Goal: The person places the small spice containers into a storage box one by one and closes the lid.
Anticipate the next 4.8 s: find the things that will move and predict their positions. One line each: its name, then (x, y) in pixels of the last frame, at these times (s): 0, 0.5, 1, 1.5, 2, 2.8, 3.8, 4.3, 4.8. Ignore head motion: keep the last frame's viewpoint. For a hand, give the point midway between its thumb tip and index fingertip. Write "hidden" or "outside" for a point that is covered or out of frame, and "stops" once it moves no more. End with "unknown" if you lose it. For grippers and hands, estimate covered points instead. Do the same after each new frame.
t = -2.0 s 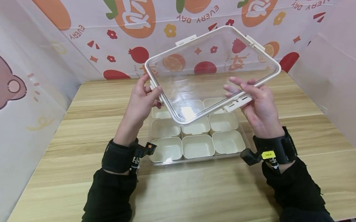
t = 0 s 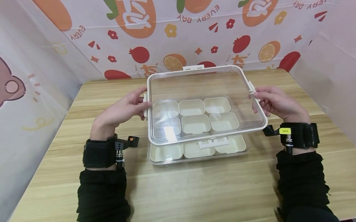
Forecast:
clear lid with white rim and latches: (204, 104) (199, 116) (198, 121) (197, 123) (197, 126) (198, 112) stops
clear storage box with nine cream containers: (197, 130) (197, 130) (197, 130) (197, 130) (197, 130) (198, 118) stops
left hand: (144, 96) (142, 108) (145, 115) (143, 117) (143, 118) (144, 106) (143, 105) (147, 105) (148, 103)
right hand: (244, 98) (238, 113) (234, 117) (231, 119) (232, 121) (231, 107) (233, 108) (227, 107) (227, 108)

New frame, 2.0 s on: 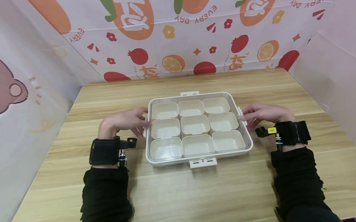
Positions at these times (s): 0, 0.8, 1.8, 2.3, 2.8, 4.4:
clear lid with white rim and latches: (196, 126) (197, 112) stops
clear storage box with nine cream containers: (196, 130) (197, 118) stops
left hand: (142, 118) (143, 107) (141, 106) (146, 106) (147, 104) (143, 93)
right hand: (231, 120) (230, 107) (232, 107) (226, 107) (226, 107) (233, 98)

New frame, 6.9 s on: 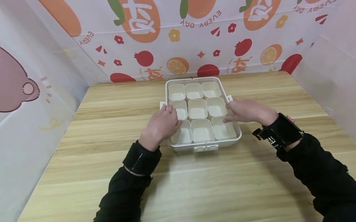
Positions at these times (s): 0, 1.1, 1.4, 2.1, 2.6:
left hand: (168, 114) (166, 108) stops
right hand: (219, 119) (217, 104) stops

